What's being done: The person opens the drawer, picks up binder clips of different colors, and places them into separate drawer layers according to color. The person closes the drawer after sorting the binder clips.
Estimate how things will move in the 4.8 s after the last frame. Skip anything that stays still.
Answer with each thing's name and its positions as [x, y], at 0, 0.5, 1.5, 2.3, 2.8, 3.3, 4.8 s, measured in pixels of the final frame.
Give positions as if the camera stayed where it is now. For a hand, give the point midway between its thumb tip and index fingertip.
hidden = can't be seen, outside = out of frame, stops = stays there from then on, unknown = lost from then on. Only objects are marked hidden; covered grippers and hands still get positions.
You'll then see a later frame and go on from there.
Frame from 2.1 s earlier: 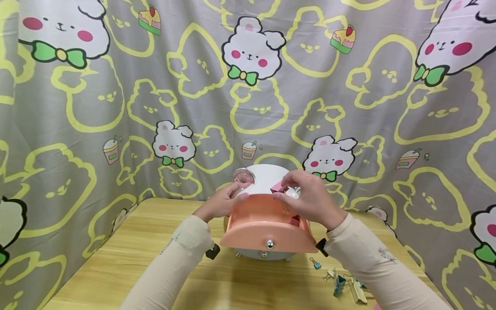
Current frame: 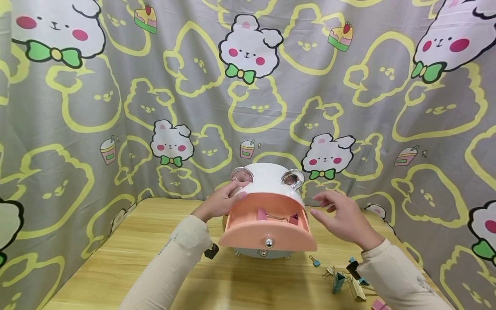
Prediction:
pink binder clip: [379, 305] [379, 305] [379, 305] hidden hidden hidden [363, 256]
right hand: [314, 208] [331, 221] [355, 271] [375, 301] unknown

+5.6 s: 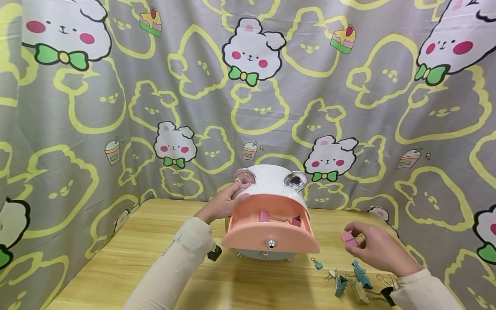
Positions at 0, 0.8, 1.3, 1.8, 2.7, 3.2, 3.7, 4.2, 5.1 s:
pink binder clip: [350, 239] [336, 224] [329, 217] [319, 210] [305, 205] [295, 205] [287, 205] [279, 208] [277, 220]
right hand: [346, 244] [334, 226] [327, 219] [316, 215] [303, 208] [293, 210] [286, 209] stops

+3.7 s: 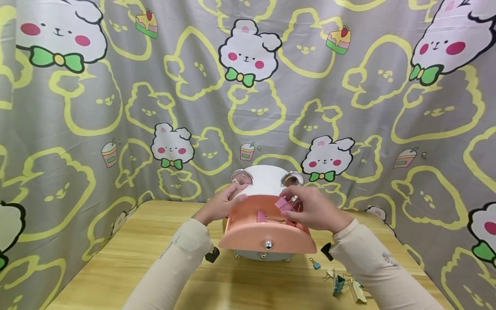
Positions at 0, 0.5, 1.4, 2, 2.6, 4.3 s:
pink binder clip: [284, 205] [277, 209] [275, 220] stops
right hand: [282, 210] [280, 209] [282, 211] [294, 208] [314, 211] unknown

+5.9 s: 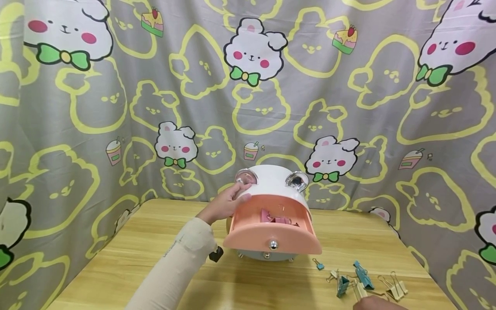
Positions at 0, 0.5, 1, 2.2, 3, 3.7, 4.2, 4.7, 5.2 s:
pink binder clip: hidden hidden hidden [348, 283] [345, 264] [343, 244] [338, 237] [333, 230] [326, 225]

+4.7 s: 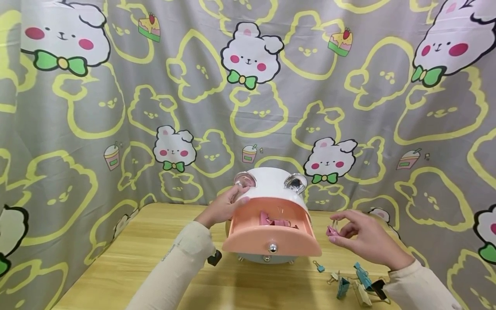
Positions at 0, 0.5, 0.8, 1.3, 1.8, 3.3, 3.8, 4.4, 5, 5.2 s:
pink binder clip: [332, 232] [325, 226] [321, 224] [314, 223] [306, 220] [296, 222] stops
left hand: [250, 197] [250, 198] [249, 199] [248, 200] [249, 198] [249, 197] [250, 195] [249, 195] [233, 204] [232, 212]
right hand: [331, 232] [325, 228] [321, 226] [312, 223] [304, 221] [301, 214] [309, 217] [321, 226] [323, 222] [322, 221]

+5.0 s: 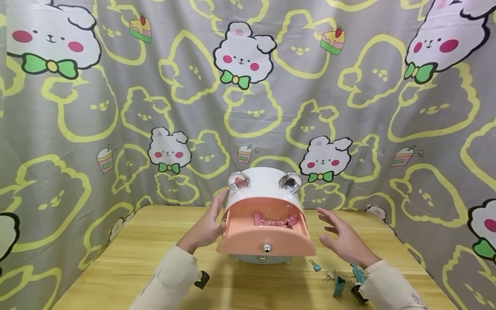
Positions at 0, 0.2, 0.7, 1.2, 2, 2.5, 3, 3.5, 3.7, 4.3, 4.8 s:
peach-pink drawer with silver knob: [266, 239] [266, 239] [266, 239] [266, 235] [265, 216] [265, 212] stops
left hand: [227, 205] [226, 213] [229, 217] [234, 216] [234, 217] [231, 216] [232, 213] [242, 201] stops
right hand: [318, 221] [316, 220] [307, 223] [303, 223] [299, 218] [301, 218] [301, 218] [274, 239] [266, 244] [261, 246] [261, 246]

